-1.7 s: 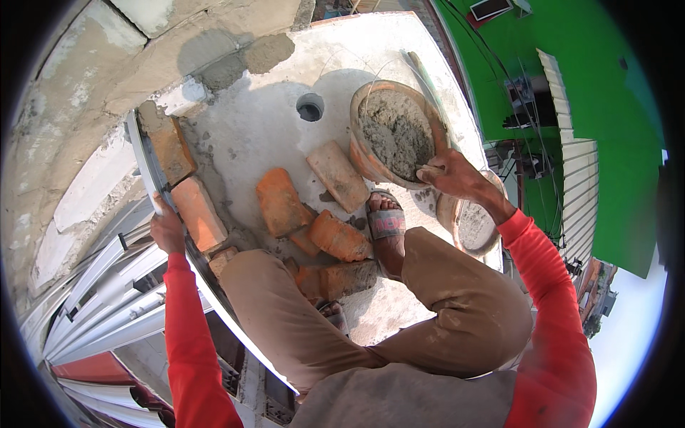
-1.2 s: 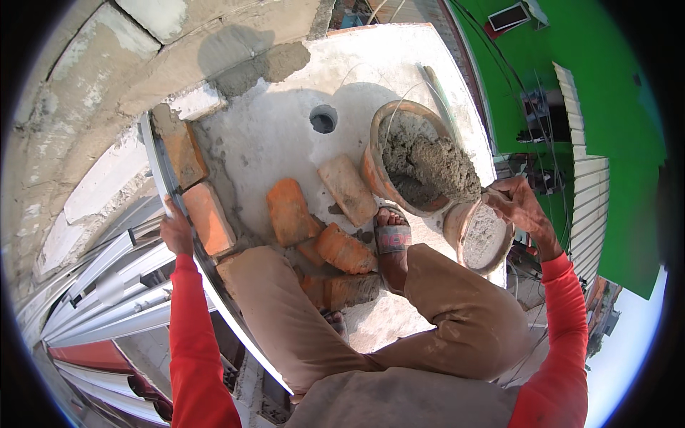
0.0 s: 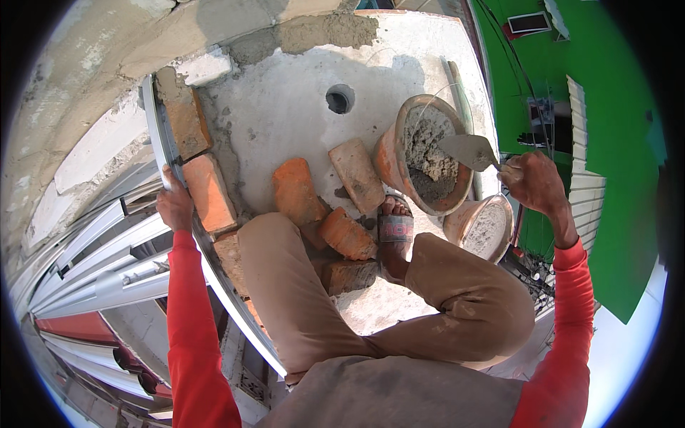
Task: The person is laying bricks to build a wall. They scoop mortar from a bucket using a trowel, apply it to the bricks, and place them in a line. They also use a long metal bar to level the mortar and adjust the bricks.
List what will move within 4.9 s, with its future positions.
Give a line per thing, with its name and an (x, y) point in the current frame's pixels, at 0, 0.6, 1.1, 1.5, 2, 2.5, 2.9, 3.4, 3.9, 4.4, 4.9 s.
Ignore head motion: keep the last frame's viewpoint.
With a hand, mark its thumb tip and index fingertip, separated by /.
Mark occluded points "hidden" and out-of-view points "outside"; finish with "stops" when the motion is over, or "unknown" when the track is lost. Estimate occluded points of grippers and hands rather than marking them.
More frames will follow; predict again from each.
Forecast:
trowel with wooden handle: (482, 158) (428, 218) (428, 218) (428, 218) (428, 218) (428, 218) (428, 218) (428, 218) (428, 218) (428, 218) (436, 201)
pale dusty brick: (356, 175) (354, 177) (289, 128) (292, 114) (283, 42) (272, 45) stops
left hand: (176, 170)/(170, 191) (157, 144)/(163, 166) (159, 146)/(167, 171) stops
right hand: (504, 176)/(509, 167) (339, 170)/(355, 145) (294, 145)/(291, 106) (305, 133)/(300, 96) (303, 54)/(284, 39) (288, 63)/(262, 48) (286, 65)/(256, 48) (279, 63)/(256, 45) (278, 60)/(269, 35) (284, 64)/(272, 50) (284, 59)/(265, 37)

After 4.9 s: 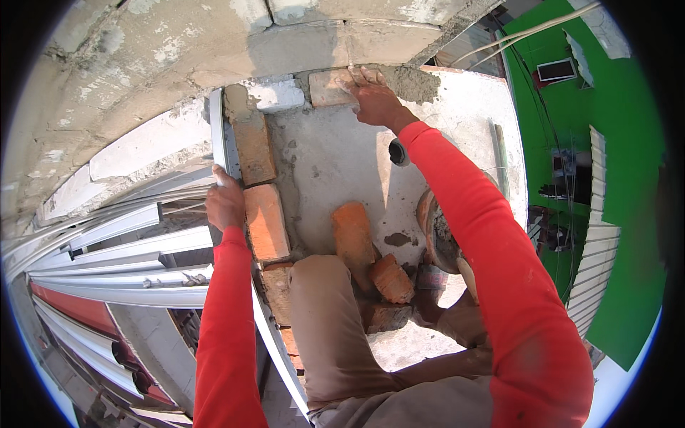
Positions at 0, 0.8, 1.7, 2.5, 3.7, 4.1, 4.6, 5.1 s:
trowel with wooden handle: (476, 253) (490, 231) (472, 249) (490, 109) (459, 98) (517, 206) (493, 233) (493, 233)
bright orange brick: (353, 233) (353, 233) (353, 233) (353, 233) (353, 233) (353, 233) (349, 227) (395, 156)
left hand: (216, 166)/(218, 194) (215, 160)/(211, 183) (215, 162)/(206, 186) (211, 167)/(207, 193) (215, 170)/(211, 193) stops
right hand: (355, 104)/(340, 78) (510, 260)/(513, 254) (489, 266)/(496, 264) (512, 124)/(517, 124) (466, 109)/(471, 116) (541, 210)/(549, 218) (335, 249)/(359, 204) (415, 181)/(412, 133)

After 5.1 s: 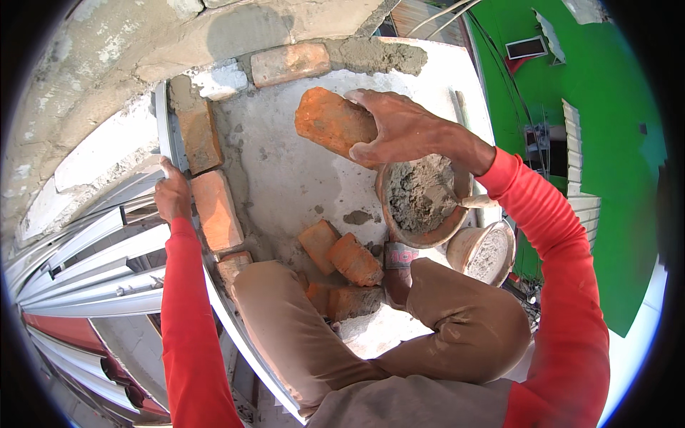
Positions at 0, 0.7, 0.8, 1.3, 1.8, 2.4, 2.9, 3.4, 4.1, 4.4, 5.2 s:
trowel with wooden handle: (458, 200) (458, 200) (458, 200) (458, 200) (458, 200) (458, 200) (482, 203) (450, 73) (387, 33) (398, 35) (334, 34)
bright orange brick: (338, 124) (363, 52) (362, 53) (363, 53) (361, 54) (369, 53) (369, 53) (372, 52) (366, 54) (368, 52) (371, 51)
left hand: (165, 156)/(167, 185) (164, 161)/(165, 191) (165, 162)/(165, 190) (167, 164)/(162, 186) (162, 159)/(168, 189) (166, 156)/(161, 180) (173, 152)/(162, 164) (351, 74)/(349, 48) (359, 67)/(356, 47) (358, 67)/(357, 46) (283, 85)/(280, 63)
right hand: (362, 148)/(357, 100) (386, 64)/(360, 37) (386, 65)/(359, 40) (377, 74)/(363, 45) (368, 70)/(358, 47) (473, 144)/(477, 139) (506, 211)/(508, 213) (449, 68)/(447, 59) (392, 28)/(394, 12) (403, 30)/(412, 19) (343, 34)/(340, 23)

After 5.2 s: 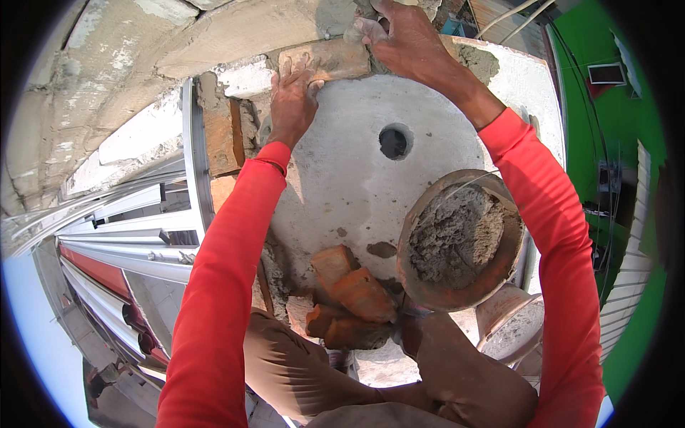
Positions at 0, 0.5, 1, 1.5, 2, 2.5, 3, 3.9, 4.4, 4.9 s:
trowel with wooden handle: (362, 28) (336, 31) (523, 251) (500, 250) (480, 275) (351, 221) (345, 102) (338, 125) (320, 110) (270, 84)
left hand: (321, 85)/(317, 60) (319, 82)/(321, 59) (424, 173)/(405, 161) (453, 184)/(437, 187) (371, 159)/(365, 153) (192, 175)/(193, 178) (207, 173)/(201, 185) stops
right hand: (372, 28)/(371, 13) (337, 30)/(342, 11) (552, 264)/(557, 261) (492, 292)/(500, 289) (494, 296)/(497, 304) (402, 227)/(427, 235) (356, 105)/(375, 115) (356, 128)/(374, 131) (332, 112)/(350, 106) (292, 93)/(309, 81)

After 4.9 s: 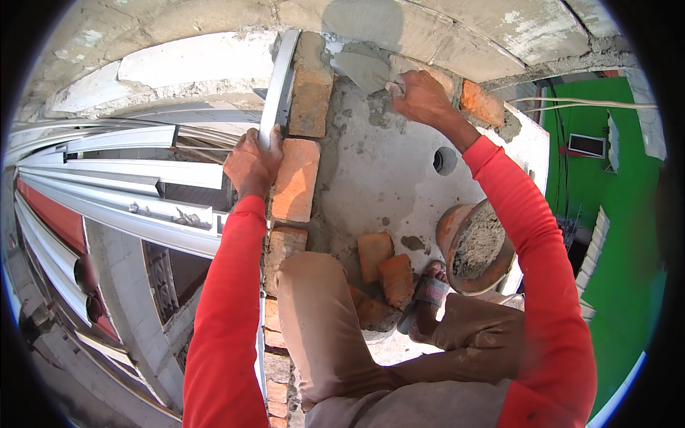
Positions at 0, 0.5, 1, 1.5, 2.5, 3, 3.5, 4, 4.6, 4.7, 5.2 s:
trowel with wooden handle: (372, 76) (529, 211) (467, 260) (476, 163) (491, 245) (481, 277) (446, 94) (359, 67) (328, 60) (350, 63) (340, 56)
right hand: (394, 94)/(407, 90) (550, 240)/(551, 236) (471, 275)/(480, 271) (498, 202)/(498, 203) (489, 265)/(496, 264) (488, 295)/(489, 306) (466, 120)/(478, 124) (361, 70)/(362, 89) (332, 69)/(343, 84) (355, 78)/(361, 92) (344, 67)/(351, 80)

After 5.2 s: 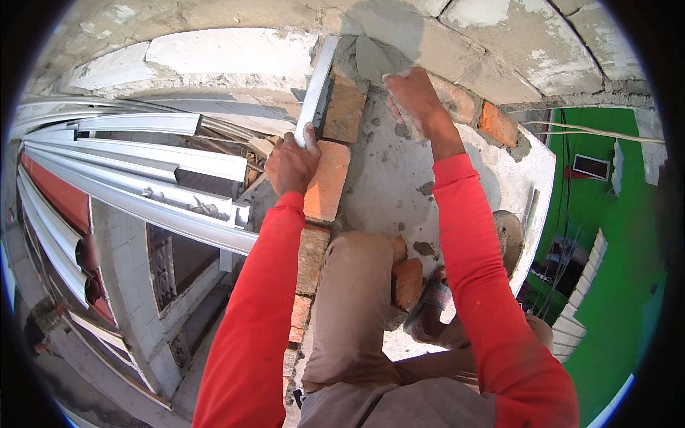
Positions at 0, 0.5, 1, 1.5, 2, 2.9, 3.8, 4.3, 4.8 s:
trowel with wooden handle: (379, 68) (449, 89) (401, 85) (383, 81) (355, 87) (485, 258) (480, 123) (398, 88) (421, 92)
left hand: (308, 128)/(293, 145) (307, 126)/(292, 144) (307, 125)/(290, 143) (308, 126)/(291, 144) (306, 126)/(291, 145) (301, 120)/(280, 133) (305, 123)/(287, 141) stops
right hand: (382, 80)/(386, 93) (459, 107)/(468, 108) (394, 102)/(399, 107) (369, 110)/(378, 119) (352, 88)/(349, 101) (482, 278)/(489, 278) (489, 142)/(498, 149) (402, 106)/(410, 113) (421, 102)/(425, 112)

